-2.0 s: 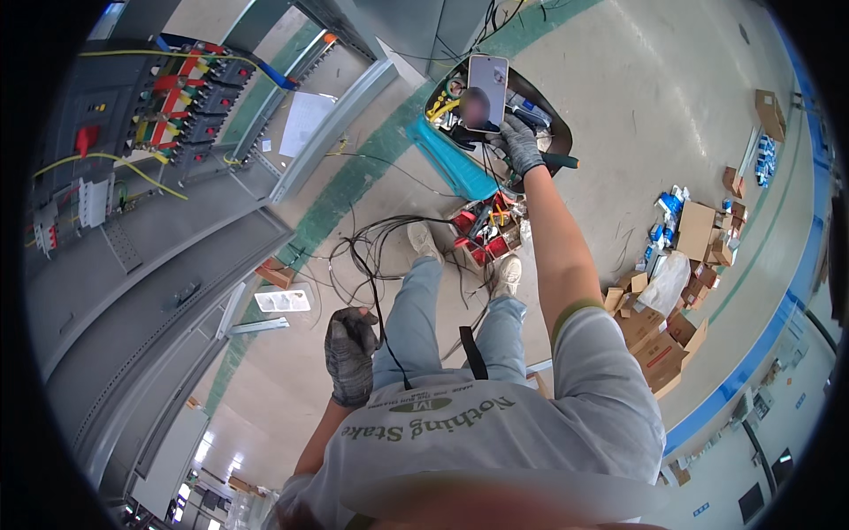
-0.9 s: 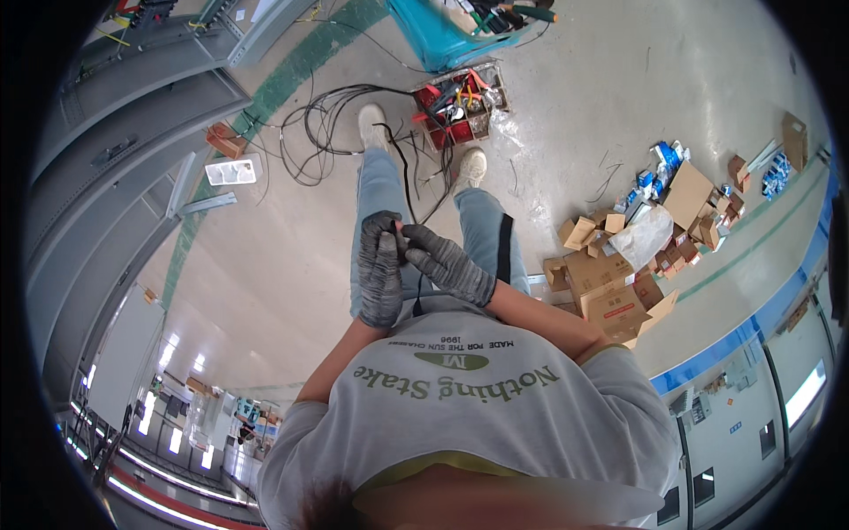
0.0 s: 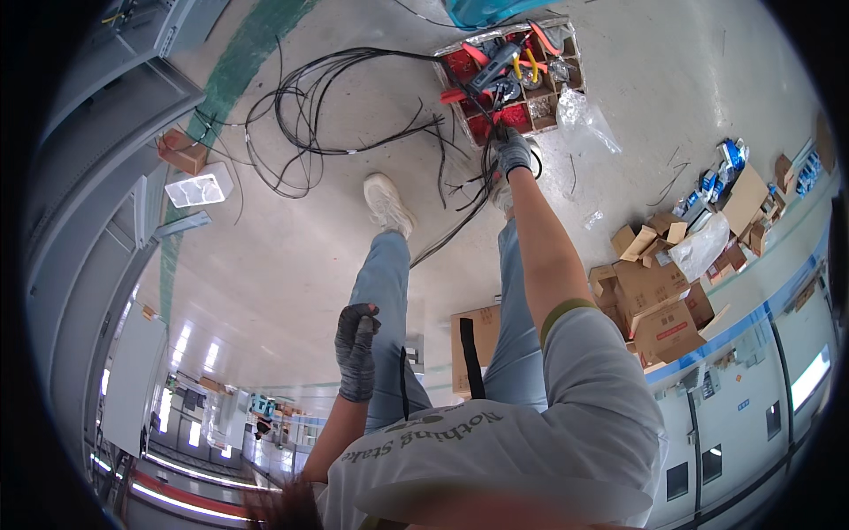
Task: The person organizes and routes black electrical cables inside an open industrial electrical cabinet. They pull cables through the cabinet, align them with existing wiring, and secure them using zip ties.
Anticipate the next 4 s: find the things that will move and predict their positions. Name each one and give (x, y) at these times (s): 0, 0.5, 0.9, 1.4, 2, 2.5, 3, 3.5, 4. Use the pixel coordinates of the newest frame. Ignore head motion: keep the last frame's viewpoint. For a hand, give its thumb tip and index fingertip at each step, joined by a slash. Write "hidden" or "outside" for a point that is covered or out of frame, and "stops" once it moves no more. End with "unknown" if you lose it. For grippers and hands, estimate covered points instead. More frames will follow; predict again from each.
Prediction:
black cable bundle: (444, 73) (339, 155) (160, 494) hidden hidden hidden hidden hidden hidden
left hand: (368, 319)/(372, 311) (353, 281)/(348, 250) outside unknown
right hand: (494, 139)/(499, 135) (417, 225)/(410, 214) outside unknown

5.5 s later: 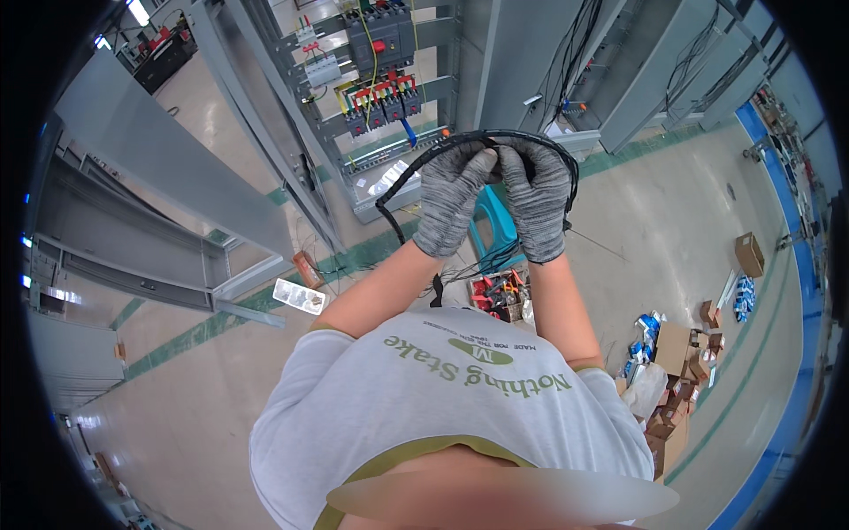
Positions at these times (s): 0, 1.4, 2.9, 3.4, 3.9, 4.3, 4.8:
black cable bundle: (486, 135) (384, 27) (250, 26) (267, 34) (273, 31) (254, 40) (275, 22)
left hand: (487, 152)/(495, 146) (367, 16)/(377, 14) outside outside outside outside outside
right hand: (507, 151)/(501, 141) (406, 99)/(409, 85) (258, 54)/(259, 55) (269, 52)/(268, 57) (283, 62)/(282, 59) (266, 72)/(264, 69) (287, 39)/(290, 41)

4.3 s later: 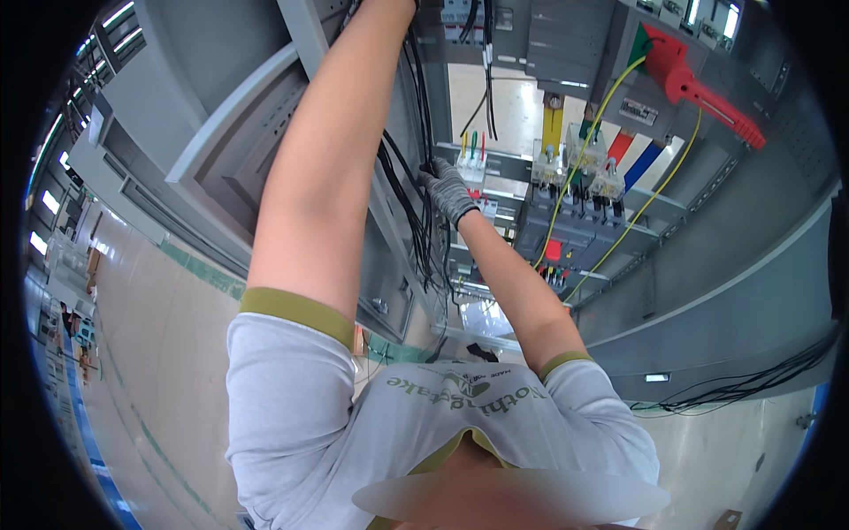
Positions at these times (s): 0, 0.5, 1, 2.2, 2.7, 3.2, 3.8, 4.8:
black cable bundle: (424, 119) (467, 108) (486, 112) (555, 109) (557, 88) (550, 165) (527, 77) (458, 99)
right hand: (419, 175)/(423, 163) (466, 149)/(472, 148) (480, 174)/(481, 172) (551, 111)/(555, 109) (553, 102)/(560, 97) (555, 117)/(560, 108) (555, 116)/(554, 104) (462, 138)/(463, 131)

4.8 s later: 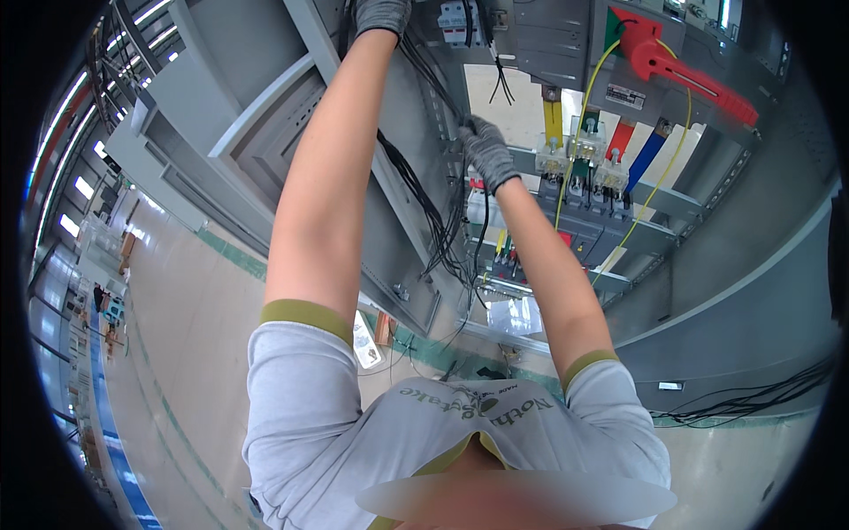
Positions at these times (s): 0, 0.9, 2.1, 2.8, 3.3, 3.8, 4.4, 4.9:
black cable bundle: (444, 95) (413, 58) (516, 79) (528, 135) (539, 137) (538, 110) (520, 108) (516, 61)
left hand: outside outside (420, 37)/(413, 34) (536, 64)/(531, 80) (539, 80)/(538, 83) (537, 75)/(539, 73) (532, 65)/(531, 64) (544, 94)/(535, 82)
right hand: (453, 133)/(455, 126) (420, 76)/(427, 79) (524, 90)/(531, 88) (526, 100)/(529, 100) (522, 196)/(521, 200) (545, 206)/(558, 202) (633, 206)/(629, 202) (534, 140)/(531, 121)

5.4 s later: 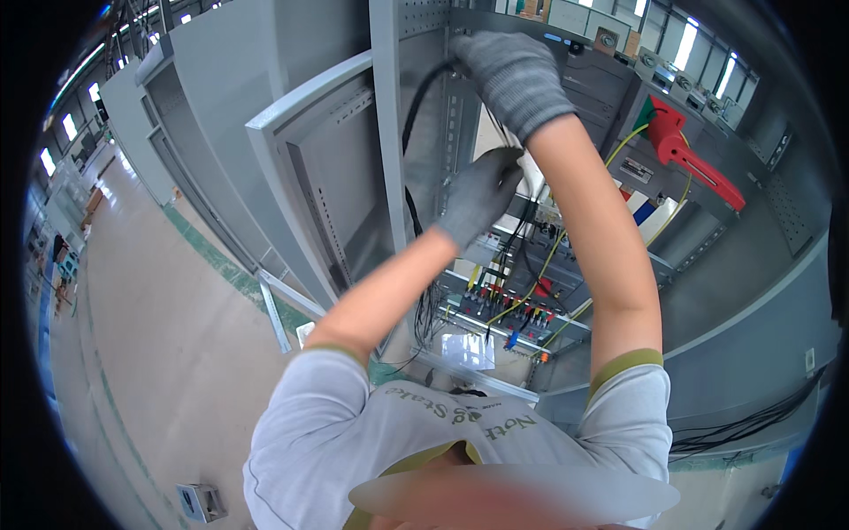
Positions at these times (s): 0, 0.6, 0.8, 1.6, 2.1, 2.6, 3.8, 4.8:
black cable bundle: (444, 69) (523, 286) (505, 336) (436, 442) (457, 433) (452, 444) (458, 441) (475, 466)
left hand: (517, 174)/(515, 155) (498, 282)/(509, 268) (485, 322)/(496, 312) (411, 441)/(422, 427) (437, 434)/(445, 424) (432, 440)/(444, 432) (417, 462)/(428, 448) (446, 467)/(460, 466)
right hand: (472, 64)/(471, 55) (539, 299)/(554, 282) (519, 363)/(533, 355) (438, 445)/(433, 429) (452, 440)/(449, 430) (446, 457)/(448, 439) (445, 453)/(452, 439) (453, 481)/(464, 476)

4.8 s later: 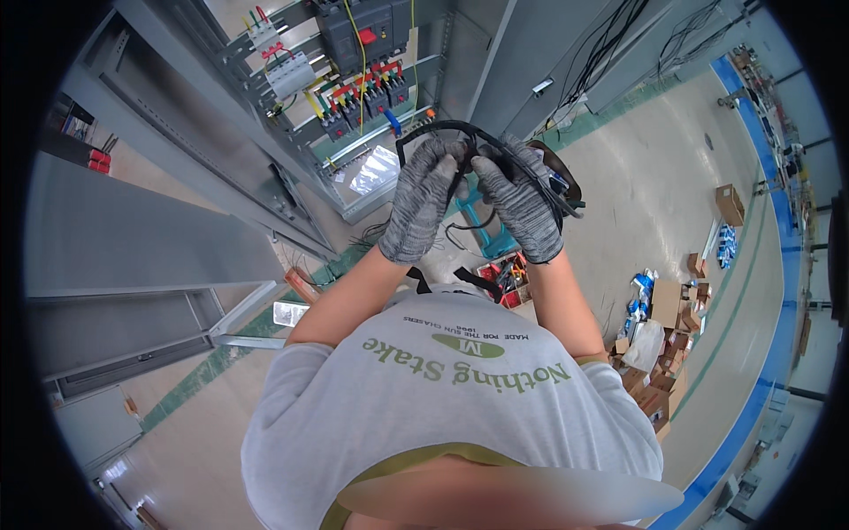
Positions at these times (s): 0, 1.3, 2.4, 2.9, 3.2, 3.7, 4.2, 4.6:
black cable bundle: (471, 132) (468, 163) (476, 179) (472, 175) (470, 176) (470, 171) (474, 176) (449, 181)
left hand: (456, 160)/(463, 152) (458, 167)/(465, 173) (474, 194)/(480, 192) (465, 196)/(468, 186) (463, 199)/(464, 183) (462, 199)/(461, 175) (459, 202)/(457, 185) (457, 228)/(448, 218)
right hand: (476, 162)/(478, 153) (476, 183)/(477, 178) (497, 181)/(498, 174) (474, 195)/(473, 185) (471, 198)/(471, 194) (474, 190)/(468, 189) (476, 187)/(473, 193) (449, 194)/(445, 195)

